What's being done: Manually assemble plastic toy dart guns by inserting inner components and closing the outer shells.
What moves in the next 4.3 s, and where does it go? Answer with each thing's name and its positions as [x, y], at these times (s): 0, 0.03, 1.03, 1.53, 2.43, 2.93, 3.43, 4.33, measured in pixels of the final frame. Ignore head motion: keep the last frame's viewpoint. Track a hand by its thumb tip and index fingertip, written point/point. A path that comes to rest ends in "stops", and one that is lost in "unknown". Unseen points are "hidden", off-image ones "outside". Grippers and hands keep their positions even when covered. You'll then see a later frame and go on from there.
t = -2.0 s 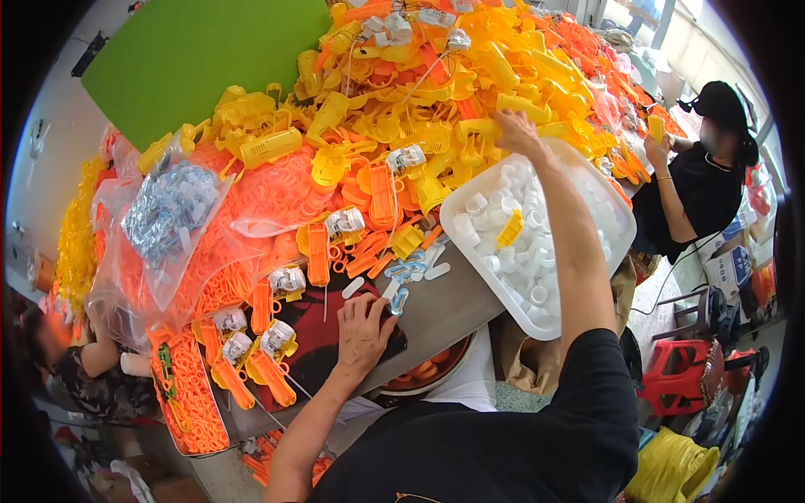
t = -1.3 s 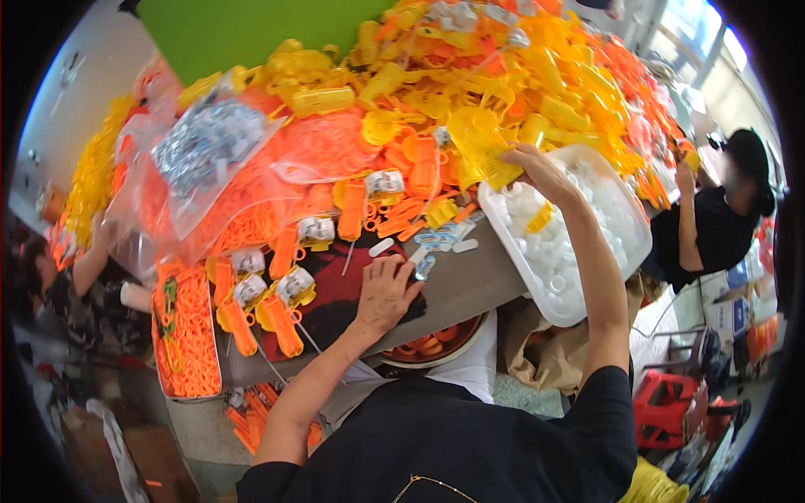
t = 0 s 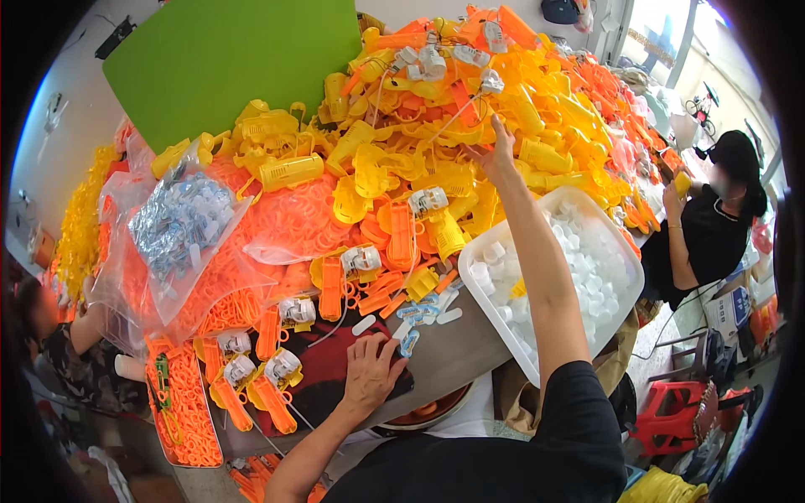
bunch of white and orange mechanisms: [470, 55] [470, 55] [458, 49] [442, 29] [481, 44] [517, 51] [490, 48] [490, 48]
right hand: [489, 113]/[495, 125] [492, 114]/[496, 125] [452, 71]/[421, 47] [459, 29]/[445, 12] [497, 48]/[485, 29] [519, 84]/[511, 72] [416, 62]/[406, 31] [413, 66]/[399, 53]

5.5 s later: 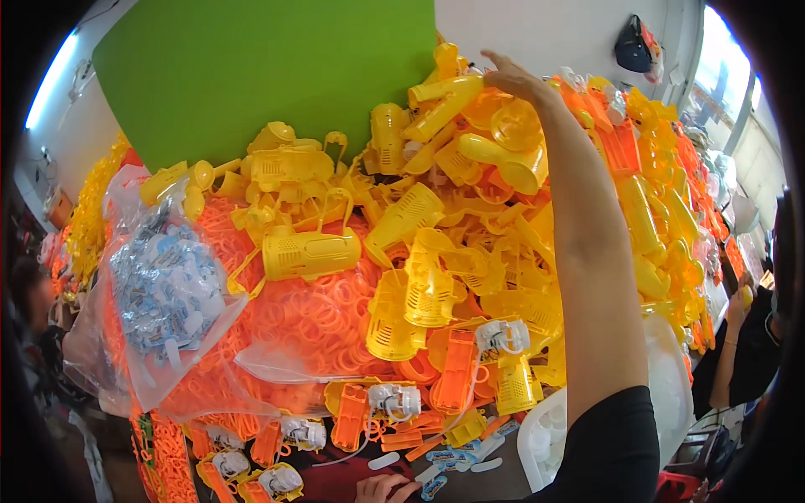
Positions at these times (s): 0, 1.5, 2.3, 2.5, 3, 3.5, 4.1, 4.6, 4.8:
yellow toy gun shell half: hidden hidden hidden hidden hidden [348, 496] [331, 471] stops
white motor mechanism with wires: hidden [521, 81] [539, 113] [525, 130] hidden hidden hidden hidden hidden
left hand: [408, 495]/[411, 480] outside/[418, 482] [423, 499]/[420, 478] [421, 499]/[419, 480] [427, 485]/[422, 470] outside outside outside outside
right hand: [485, 77]/[479, 49] [537, 41]/[543, 21] [549, 148]/[548, 142] [524, 154]/[525, 152] [576, 23]/[570, 24] outside [361, 475]/[342, 462] [362, 479]/[349, 469] [365, 479]/[350, 469]

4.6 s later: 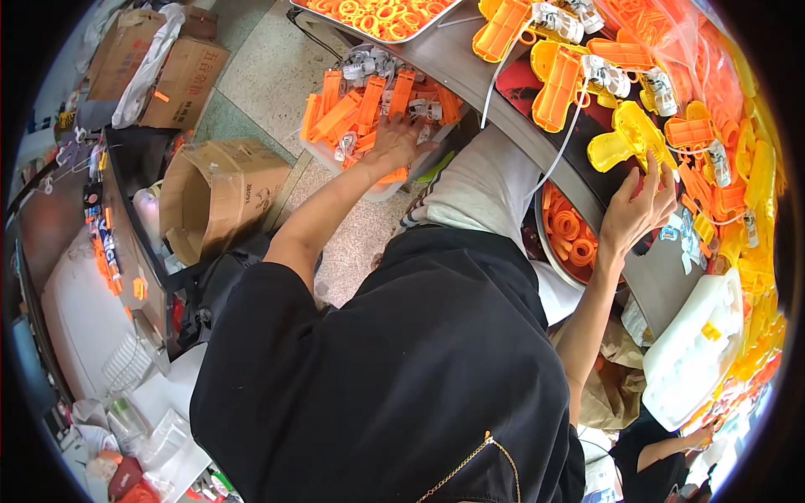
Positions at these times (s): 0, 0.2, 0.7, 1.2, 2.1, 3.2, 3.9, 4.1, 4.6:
yellow toy gun shell half: [631, 138] [633, 138] [636, 141] [636, 141] [636, 141] [650, 173] [661, 181] [640, 164] [645, 160]
white motor mechanism with tube: [425, 109] [416, 122] [336, 57] [588, 94] [661, 276] [638, 248] [639, 241] [626, 224] [636, 203]
orange battery compartment: hidden hidden [381, 108] [559, 172] [601, 222] [701, 267] [701, 267] [701, 267] [675, 248]
left hand: [427, 148]/[423, 124] [422, 138]/[418, 116] [320, 74]/[335, 42] [590, 107]/[593, 61] [604, 235]/[633, 258] [641, 160]/[651, 146] [646, 169]/[660, 160] [632, 157]/[642, 137] [638, 170]/[634, 162]
right hand: [636, 169]/[651, 152] [636, 171]/[650, 153] [605, 163]/[616, 143] [600, 157]/[584, 135] [692, 248]/[681, 238] [646, 204]/[649, 208] [648, 201]/[647, 208] [633, 183]/[635, 197] [669, 268]/[689, 244]

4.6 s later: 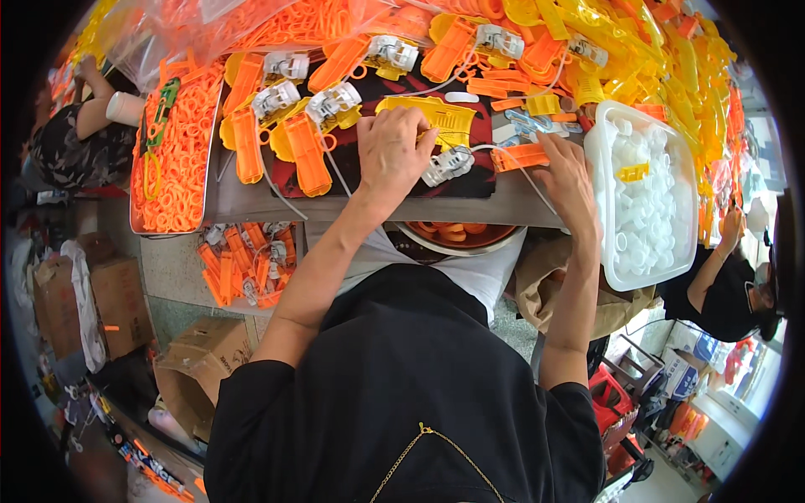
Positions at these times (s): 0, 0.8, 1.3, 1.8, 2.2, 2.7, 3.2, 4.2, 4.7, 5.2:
yellow toy gun shell half: [430, 119] [416, 122] [409, 120] [409, 120] [409, 120] [409, 120] [409, 120] [453, 121] [454, 108] [456, 108]
white motor mechanism with tube: [448, 166] [448, 166] [448, 166] [448, 166] [448, 166] [431, 160] [441, 152] [482, 163] [482, 163] [472, 153]
orange battery compartment: [519, 157] [550, 129] [547, 131] [532, 117] [535, 121] [529, 117] [528, 116] [556, 110] [544, 117] [438, 150]
left hand: [434, 132]/[423, 131] [487, 157]/[487, 141] [468, 140]/[468, 133] [469, 147]/[475, 130] [463, 134]/[455, 128] [465, 125]/[459, 133] [430, 115]/[442, 128] [452, 166]/[449, 143] [449, 124]/[464, 123] [433, 141]/[426, 97]
right hand: [544, 169]/[542, 133] [552, 124]/[562, 114] [565, 105]/[564, 126] [544, 93]/[546, 106] [547, 99]/[547, 113] [539, 98]/[536, 114] [548, 98]/[537, 114] [567, 118]/[563, 99] [557, 128]/[556, 112] [478, 166]/[486, 152]

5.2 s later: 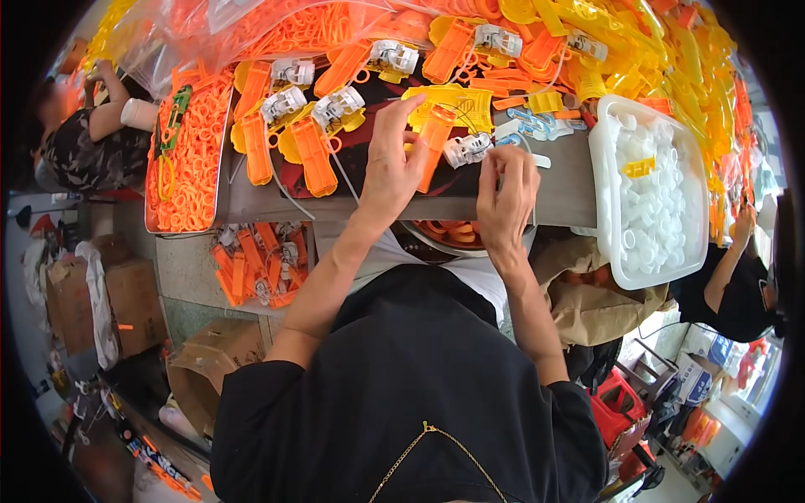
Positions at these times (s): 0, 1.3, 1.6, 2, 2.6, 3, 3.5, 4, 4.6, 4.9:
yellow toy gun shell half: [453, 107] [428, 115] [425, 115] [440, 121] [441, 118] [461, 129] [463, 134] [463, 142] [460, 139] [466, 137]
white motor mechanism with tube: [468, 150] [463, 152] [462, 153] [459, 157] [466, 153] [495, 146] [487, 128] [484, 119] [455, 112] [459, 106]
orange battery compartment: [431, 147] [425, 130] [424, 130] [417, 121] [430, 121] [434, 127] [438, 124] [431, 121] [423, 118] [431, 112]
left hand: [431, 141]/[422, 98] [429, 145]/[422, 111] [429, 145]/[422, 111] [423, 132]/[417, 109] [431, 134]/[430, 121] [455, 137]/[450, 126] [453, 136]/[452, 127] [463, 125]/[491, 95] [444, 126]/[449, 94] [452, 120]/[452, 88]
right hand: [478, 163]/[485, 149] [456, 119]/[449, 113] [454, 122]/[449, 111] [458, 128]/[455, 120] [467, 153]/[462, 123] [496, 156]/[483, 131] [508, 117]/[489, 144] [509, 105]/[500, 135] [481, 168]/[472, 153] [464, 170]/[464, 169]

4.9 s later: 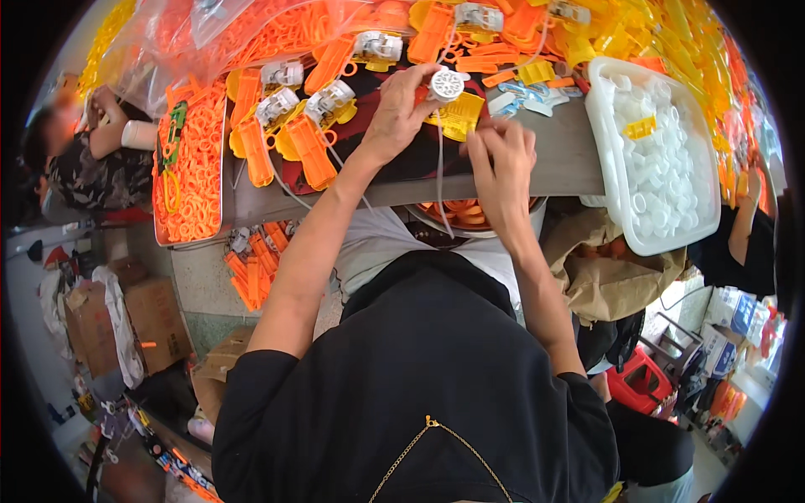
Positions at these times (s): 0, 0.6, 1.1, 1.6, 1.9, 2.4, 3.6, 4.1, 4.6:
yellow toy gun shell half: [458, 116] [457, 114] [451, 105] [453, 98] [438, 105] [434, 133] [426, 105] stops
white motor mechanism with tube: [445, 86] [448, 90] [437, 82] [448, 84] [450, 85] [446, 120] [443, 97] stops
orange battery compartment: [420, 97] [406, 116] [394, 132] [397, 129] [386, 134] [383, 168] [406, 117] [403, 113] [403, 128]
left hand: [442, 102]/[438, 71] [445, 103]/[441, 73] [430, 96]/[429, 61] [436, 97]/[451, 71] [433, 95]/[443, 69] [432, 128]/[443, 101] [415, 123]/[413, 99] [426, 131]/[415, 118] [413, 116]/[403, 105]
right hand: [460, 150]/[461, 149] [449, 134]/[458, 113] [452, 132]/[473, 65] [451, 122]/[472, 56] [439, 118]/[472, 53] [453, 140]/[461, 89] [490, 157]/[491, 145] [468, 162]/[466, 144] [463, 164]/[460, 145]

